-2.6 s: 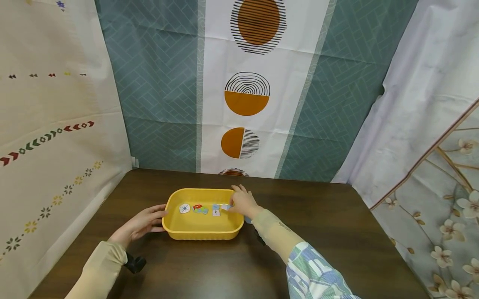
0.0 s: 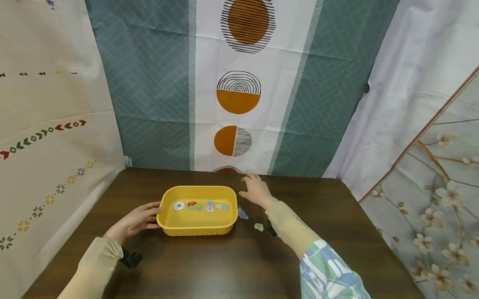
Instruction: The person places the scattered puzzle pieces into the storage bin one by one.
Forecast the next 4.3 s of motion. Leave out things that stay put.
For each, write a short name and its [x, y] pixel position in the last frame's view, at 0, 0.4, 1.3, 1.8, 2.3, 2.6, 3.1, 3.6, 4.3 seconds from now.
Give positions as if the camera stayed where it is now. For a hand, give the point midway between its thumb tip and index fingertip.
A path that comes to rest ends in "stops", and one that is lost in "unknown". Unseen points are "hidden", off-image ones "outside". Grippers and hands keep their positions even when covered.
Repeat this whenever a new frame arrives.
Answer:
long blue puzzle piece: [242, 214] [242, 214] [242, 213] [242, 212] [243, 213] [247, 210] [242, 194] [217, 189] [185, 204]
right hand: [238, 187] [241, 202] [239, 215] [239, 214] [241, 218] [247, 216] [241, 198] [216, 193] [184, 208]

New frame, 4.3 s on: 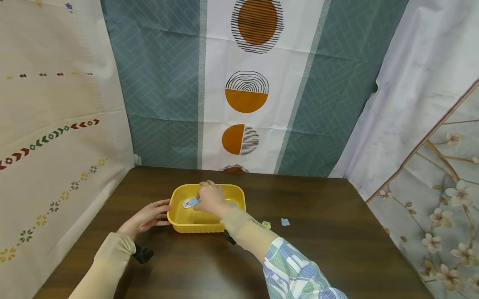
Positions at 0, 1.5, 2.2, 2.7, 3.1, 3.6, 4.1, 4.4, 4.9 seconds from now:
long blue puzzle piece: [194, 202] [182, 219] [183, 220] stops
right hand: [193, 206] [182, 222] [183, 217] [195, 205] [218, 195] [248, 192] [263, 207] [264, 213] [264, 222]

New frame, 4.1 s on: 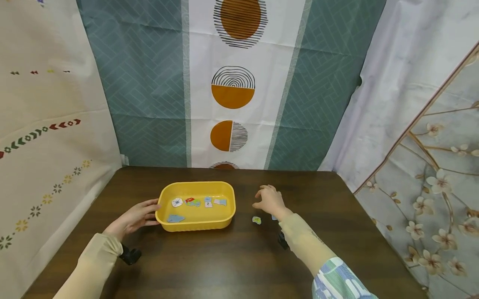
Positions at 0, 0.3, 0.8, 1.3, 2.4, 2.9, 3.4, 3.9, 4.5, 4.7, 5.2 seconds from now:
green puzzle piece: [257, 220] [257, 220] [256, 220] [256, 219] [256, 211] [248, 199] [230, 193] [214, 197] [198, 206] [194, 209] [191, 216]
right hand: [252, 203] [253, 209] [254, 218] [255, 222] [254, 214] [247, 202] [229, 195] [211, 200] [197, 209] [193, 212] [190, 219]

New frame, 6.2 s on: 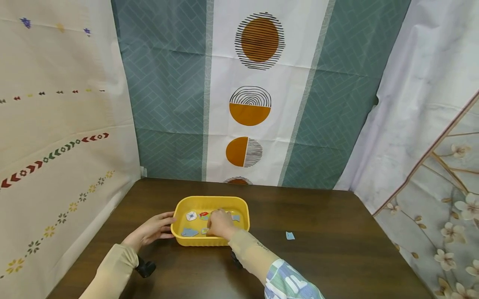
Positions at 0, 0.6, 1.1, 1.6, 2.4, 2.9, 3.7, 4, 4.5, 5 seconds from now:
square light blue puzzle piece: [290, 236] [290, 236] [290, 236] [290, 236] [290, 236] [290, 234] [289, 233] [289, 233] [286, 224] [268, 211]
right hand: [204, 233] [209, 223] [225, 212] [252, 206] [282, 221] [287, 231] [287, 236] [287, 236] [283, 227] [266, 212]

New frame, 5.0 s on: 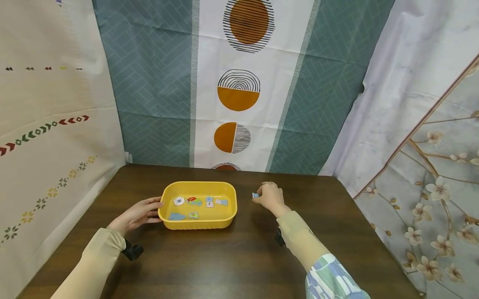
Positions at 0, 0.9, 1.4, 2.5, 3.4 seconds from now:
square light blue puzzle piece: [255, 196] [215, 196] [208, 206] [206, 213] [206, 214]
right hand: [253, 198] [212, 199] [205, 209] [203, 217] [203, 218]

